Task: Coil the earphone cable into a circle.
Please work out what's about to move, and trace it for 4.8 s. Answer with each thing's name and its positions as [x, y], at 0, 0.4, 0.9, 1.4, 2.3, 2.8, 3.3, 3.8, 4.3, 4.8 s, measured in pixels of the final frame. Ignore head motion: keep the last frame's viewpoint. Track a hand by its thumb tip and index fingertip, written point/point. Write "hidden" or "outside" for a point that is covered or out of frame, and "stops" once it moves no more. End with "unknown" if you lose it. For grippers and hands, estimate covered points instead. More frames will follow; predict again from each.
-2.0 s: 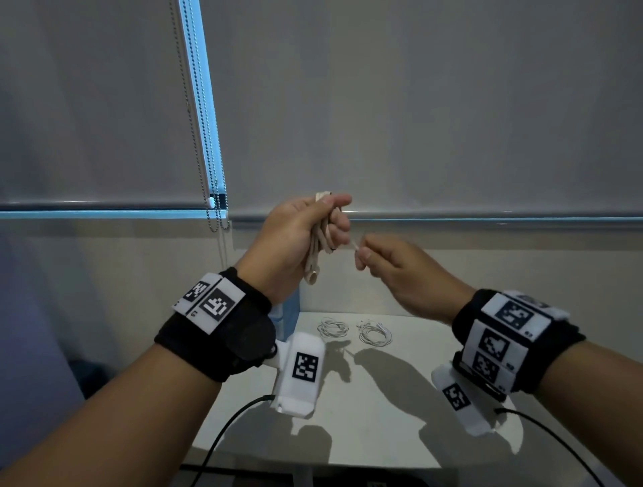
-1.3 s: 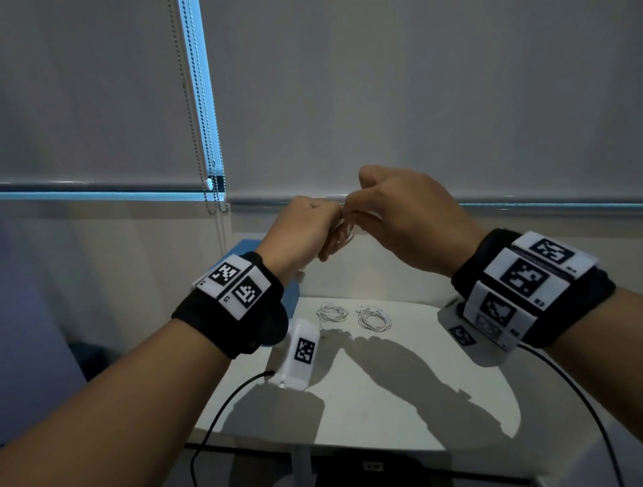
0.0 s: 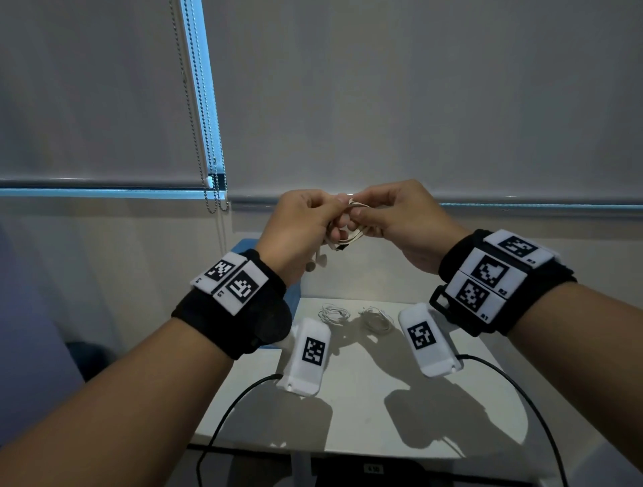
cream earphone cable: [345, 223] [347, 211] [360, 217] [371, 230] [358, 218] [369, 254] [371, 260] [385, 300] [379, 354] [382, 359]
left hand: [346, 196]/[348, 216] [354, 195]/[351, 190] [353, 200]/[361, 193] [362, 203]/[372, 212] [364, 200]/[368, 201] [380, 236]/[388, 224] [380, 245]/[391, 230] [375, 305]/[375, 297] [361, 358]/[369, 360] [370, 345]/[372, 350]
right hand: [353, 214]/[343, 210] [366, 205]/[357, 191] [373, 210]/[369, 207] [366, 232]/[368, 232] [362, 235]/[365, 218] [382, 278]/[367, 256] [374, 268]/[369, 273] [394, 311]/[398, 316] [393, 352]/[398, 357] [400, 357]/[393, 368]

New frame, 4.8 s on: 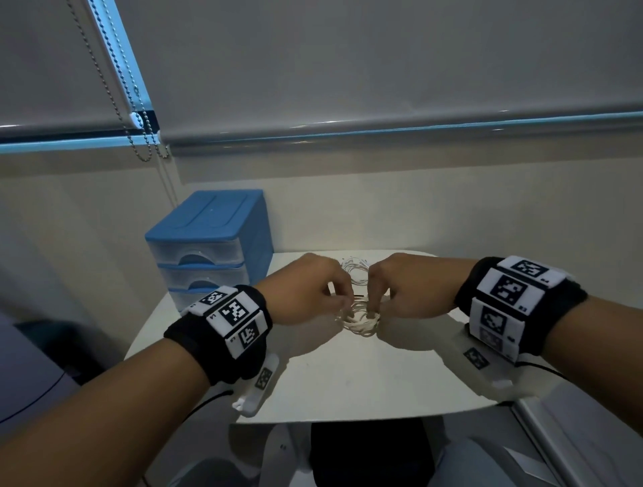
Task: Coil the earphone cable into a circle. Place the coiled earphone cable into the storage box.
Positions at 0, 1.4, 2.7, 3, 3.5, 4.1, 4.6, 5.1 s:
clear plastic drawer: [195, 251] [195, 251] [176, 287] [169, 292] [167, 294] [172, 290] stops
left hand: [347, 302]/[350, 306] [169, 235]/[173, 220] [141, 273]/[138, 278] [132, 289]/[130, 289] [132, 290]/[128, 291] [126, 280]/[130, 281] [141, 253]/[117, 227] [359, 325]/[341, 340]
right hand: [381, 312]/[374, 323] [222, 214]/[217, 203] [237, 228]/[212, 220] [237, 229]/[212, 221] [236, 230]/[211, 222] [240, 236]/[211, 221] [261, 230]/[243, 215] [397, 306]/[417, 323]

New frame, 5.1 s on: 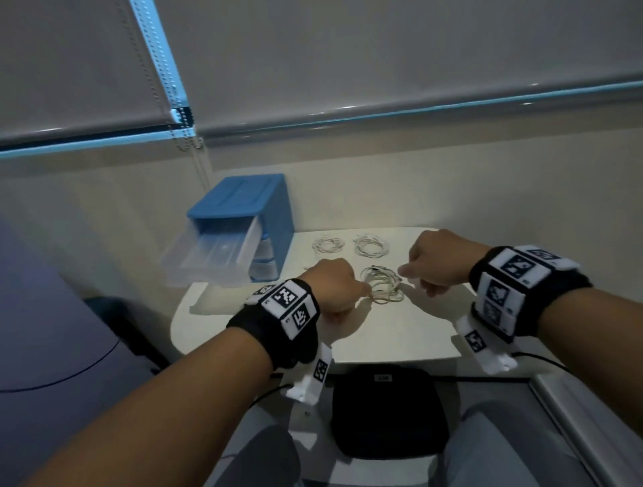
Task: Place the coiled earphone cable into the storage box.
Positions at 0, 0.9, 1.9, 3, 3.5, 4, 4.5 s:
cream earphone cable: [383, 284] [382, 285] [226, 199] [213, 243] [215, 247] [202, 249] [208, 239]
left hand: [370, 287]/[354, 302] [374, 268]/[367, 269] [212, 195]/[208, 174] [196, 227]/[202, 221] [196, 234]/[204, 232] [195, 232]/[197, 232] [193, 233]/[200, 212]
right hand: [403, 271]/[422, 285] [387, 291]/[392, 288] [225, 196]/[234, 195] [217, 231]/[219, 228] [227, 227]/[220, 228] [195, 253]/[198, 253] [215, 235]/[222, 237]

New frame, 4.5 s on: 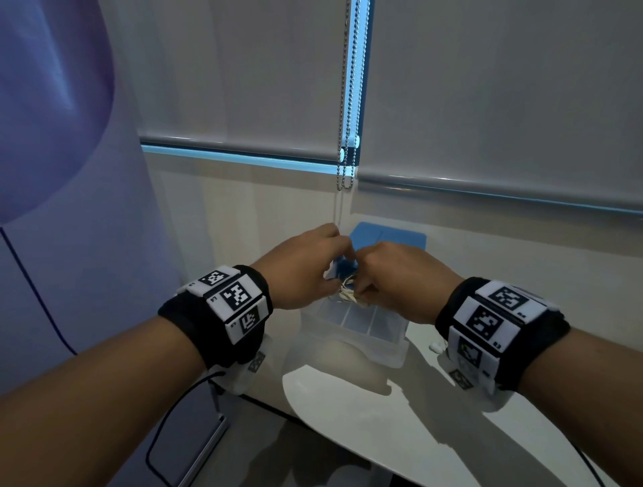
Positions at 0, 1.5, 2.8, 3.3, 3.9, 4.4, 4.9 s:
white coiled cable: [517, 348] [517, 348] [517, 348] [517, 348] [530, 368] [549, 362] [443, 269]
left hand: [341, 281]/[351, 260] [348, 283]/[350, 256] [496, 315]/[488, 305] [503, 357]/[487, 366] [510, 353]/[504, 342] [537, 342]/[545, 341] [451, 250]/[446, 240]
right hand: [364, 291]/[372, 296] [359, 271]/[359, 269] [511, 310]/[508, 307] [533, 335]/[541, 338] [535, 377]/[550, 366] [565, 350]/[546, 333] [456, 256]/[454, 256]

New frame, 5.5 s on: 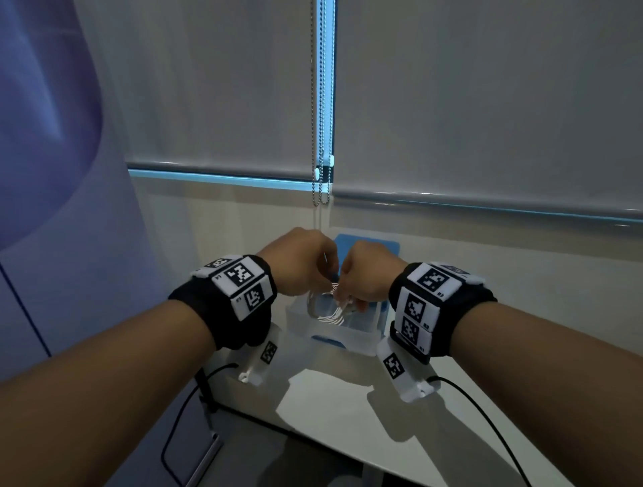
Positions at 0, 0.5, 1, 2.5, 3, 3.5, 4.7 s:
white coiled cable: [328, 305] [323, 306] [342, 309] stops
white earphone cable: [437, 329] [437, 329] [437, 329] [463, 330] [459, 345] [462, 346] [501, 291]
left hand: [329, 288]/[332, 275] [315, 286]/[322, 277] [371, 266]/[371, 262] [449, 317]/[456, 318] [445, 336]/[439, 333] [450, 329]/[452, 321] [509, 287]/[502, 281]
right hand: [339, 296]/[345, 298] [340, 302]/[342, 300] [397, 267]/[403, 279] [476, 329]/[479, 335] [472, 332]/[464, 336] [467, 338]/[469, 341] [508, 294]/[515, 300]

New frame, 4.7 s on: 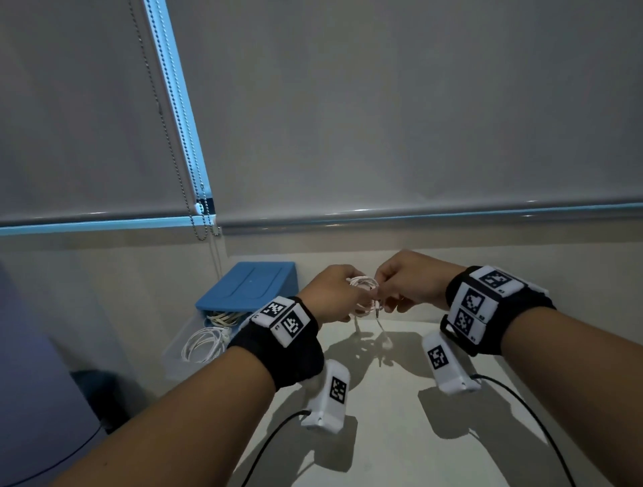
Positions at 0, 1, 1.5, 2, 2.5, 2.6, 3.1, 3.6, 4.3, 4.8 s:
white earphone cable: [364, 295] [237, 302] [222, 332] [226, 342] [226, 343] [226, 343] hidden hidden hidden hidden
clear plastic drawer: [204, 347] [204, 347] [204, 347] [204, 347] [204, 347] [214, 357] [232, 333] [238, 322] [241, 322] [251, 323]
left hand: [371, 290]/[370, 285] [230, 298]/[232, 289] [219, 318]/[221, 315] [213, 324]/[223, 321] [208, 317]/[215, 291] [210, 334]/[216, 297] [222, 329]/[228, 295] [225, 320]/[228, 301] [226, 317]/[228, 291] [230, 318]/[229, 301]
right hand: [372, 296]/[378, 301] [249, 302]/[258, 301] [242, 325]/[243, 321] [237, 310]/[234, 321] [213, 372]/[232, 290] [217, 377]/[241, 291] [243, 326]/[257, 281] [251, 319]/[258, 283] [257, 319]/[259, 291] [262, 318]/[259, 288]

